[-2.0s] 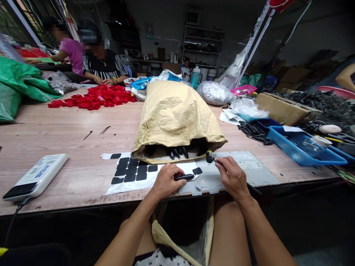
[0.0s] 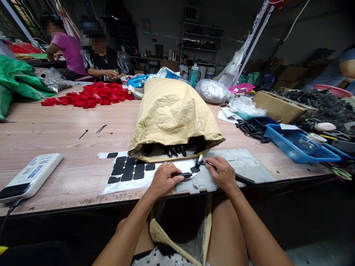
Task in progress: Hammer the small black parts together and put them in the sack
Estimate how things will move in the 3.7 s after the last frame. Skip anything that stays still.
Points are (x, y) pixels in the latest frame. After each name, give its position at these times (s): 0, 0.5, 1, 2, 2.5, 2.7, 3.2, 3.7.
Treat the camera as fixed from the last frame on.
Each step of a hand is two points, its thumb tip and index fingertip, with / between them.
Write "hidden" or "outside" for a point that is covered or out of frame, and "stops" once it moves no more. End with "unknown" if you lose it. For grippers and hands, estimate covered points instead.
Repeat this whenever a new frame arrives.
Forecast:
small hammer with black handle: (217, 168) (217, 169) (218, 169) (218, 169) (218, 169) (218, 168) (222, 167) (205, 186)
black plastic part: hidden hidden hidden (165, 156) (164, 160) (177, 171) (183, 176) (181, 176)
right hand: (208, 164)/(205, 161) (208, 164)/(205, 161) (208, 164)/(205, 161) (208, 164)/(205, 161) (208, 164)/(205, 161) (208, 164)/(205, 161) (212, 163)/(207, 158) (200, 181)/(191, 173)

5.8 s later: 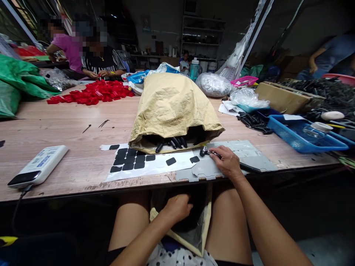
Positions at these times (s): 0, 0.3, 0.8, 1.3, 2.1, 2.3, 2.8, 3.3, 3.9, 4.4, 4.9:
small hammer with black handle: (223, 157) (223, 157) (224, 158) (223, 158) (222, 158) (223, 159) (223, 158) (221, 158) (223, 162) (194, 172) (193, 168)
black plastic part: hidden (162, 146) (161, 147) (162, 148) (162, 149) (162, 149) (162, 150) (162, 152) (174, 162) stops
left hand: (194, 207)/(193, 201) (166, 148)/(163, 146) (163, 149)/(160, 148) (162, 150)/(160, 149) (162, 151)/(161, 149) (163, 152)/(161, 149) (162, 153)/(161, 151) (162, 154)/(161, 152) (173, 167)/(174, 161) (172, 167)/(173, 163) (171, 166)/(173, 165)
right hand: (212, 153)/(209, 151) (212, 154)/(210, 150) (212, 154)/(209, 150) (212, 154)/(210, 151) (212, 155)/(209, 151) (212, 155)/(209, 151) (211, 155)/(209, 151) (212, 155)/(209, 151) (213, 155)/(210, 150) (186, 165)/(180, 158) (185, 165)/(178, 157)

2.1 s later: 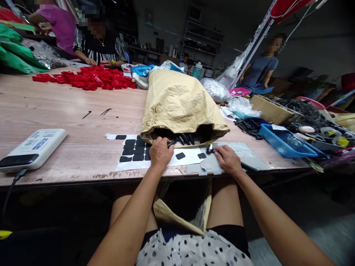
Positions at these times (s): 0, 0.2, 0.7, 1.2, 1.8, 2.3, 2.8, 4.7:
small hammer with black handle: (226, 157) (226, 157) (226, 156) (225, 156) (230, 159) (209, 165) (209, 162) (220, 157)
black plastic part: (171, 143) (171, 144) (170, 145) (171, 146) (184, 157) (184, 159) (184, 158) hidden
left hand: (172, 145)/(170, 144) (172, 146)/(170, 144) (171, 148)/(169, 146) (171, 149)/(170, 146) (183, 162)/(183, 155) (182, 161)/(184, 157) (182, 160)/(183, 159) (190, 209)/(188, 203)
right hand: (217, 153)/(214, 149) (217, 153)/(213, 149) (216, 153)/(214, 150) (216, 153)/(214, 149) (222, 153)/(218, 147) (200, 159)/(195, 152) (199, 158)/(193, 151) (212, 152)/(208, 148)

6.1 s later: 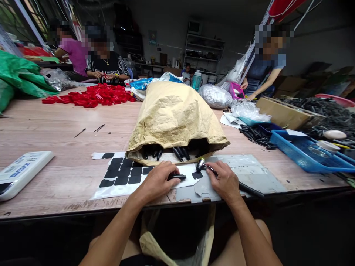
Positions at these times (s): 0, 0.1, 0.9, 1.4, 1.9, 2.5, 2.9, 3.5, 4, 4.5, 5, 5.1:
small hammer with black handle: (223, 175) (223, 176) (204, 192) (205, 194) (224, 178) (224, 178) (226, 179) stops
black plastic part: (176, 177) (176, 177) (175, 179) (172, 179) (174, 177) (136, 142) (189, 198) (186, 208) (188, 214) hidden hidden hidden
left hand: (179, 180)/(179, 176) (178, 181)/(178, 176) (177, 182)/(177, 180) (176, 182)/(176, 179) (175, 181)/(176, 175) (138, 143)/(146, 143) (187, 199)/(190, 204) (184, 211)/(191, 210) (184, 217)/(192, 216) unknown
right hand: (209, 170)/(206, 165) (209, 170)/(206, 165) (192, 183)/(184, 172) (196, 183)/(188, 175) (212, 169)/(207, 164) (211, 170)/(207, 165) (214, 183)/(212, 170) (187, 213)/(186, 207) (188, 222)/(185, 213) (197, 250)/(189, 229) (232, 197)/(228, 189) (232, 192)/(229, 185)

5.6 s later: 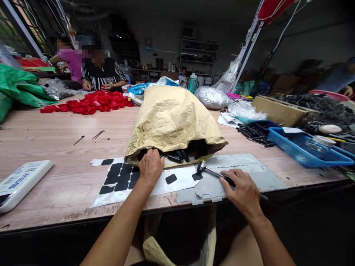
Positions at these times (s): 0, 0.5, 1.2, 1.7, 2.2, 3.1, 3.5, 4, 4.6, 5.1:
small hammer with black handle: (227, 180) (227, 182) (198, 211) (204, 210) (229, 177) (230, 178) (230, 177) (230, 178) (229, 176) (206, 194)
black plastic part: hidden hidden hidden hidden hidden hidden (174, 159) (176, 160) (179, 182) (179, 182)
left hand: (162, 156)/(159, 156) (175, 190)/(175, 187) (178, 190)/(180, 188) (178, 191)/(180, 187) (179, 185)/(182, 188) unknown
right hand: (224, 179)/(223, 173) (220, 179)/(221, 178) (200, 219)/(195, 193) (206, 212)/(201, 190) (223, 176)/(218, 171) (223, 175)/(218, 170) (223, 176)/(218, 170) (223, 176)/(218, 170) (221, 175)/(218, 171) (203, 193)/(195, 179)

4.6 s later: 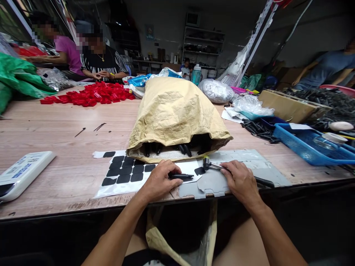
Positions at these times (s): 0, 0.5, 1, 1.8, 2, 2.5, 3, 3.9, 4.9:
small hammer with black handle: (233, 172) (212, 190) (210, 196) (234, 176) (234, 175) (235, 177) (235, 177) (235, 176) (234, 181)
black plastic part: (181, 177) (181, 176) (180, 177) (181, 176) (211, 245) hidden hidden hidden hidden
black plastic part: hidden hidden hidden hidden hidden hidden (160, 147) (185, 175) (185, 176)
left hand: (181, 181)/(181, 175) (180, 180)/(183, 176) (180, 180)/(184, 175) (179, 183)/(183, 178) (199, 240)/(206, 233) (178, 216)/(180, 201) (164, 149)/(159, 151) (183, 179)/(182, 175) (181, 180)/(183, 175)
right hand: (224, 170)/(221, 167) (206, 188)/(198, 174) (207, 194)/(197, 178) (225, 170)/(222, 164) (225, 170)/(222, 164) (225, 170)/(222, 165) (226, 170)/(222, 165) (226, 170)/(221, 164) (227, 176)/(222, 168)

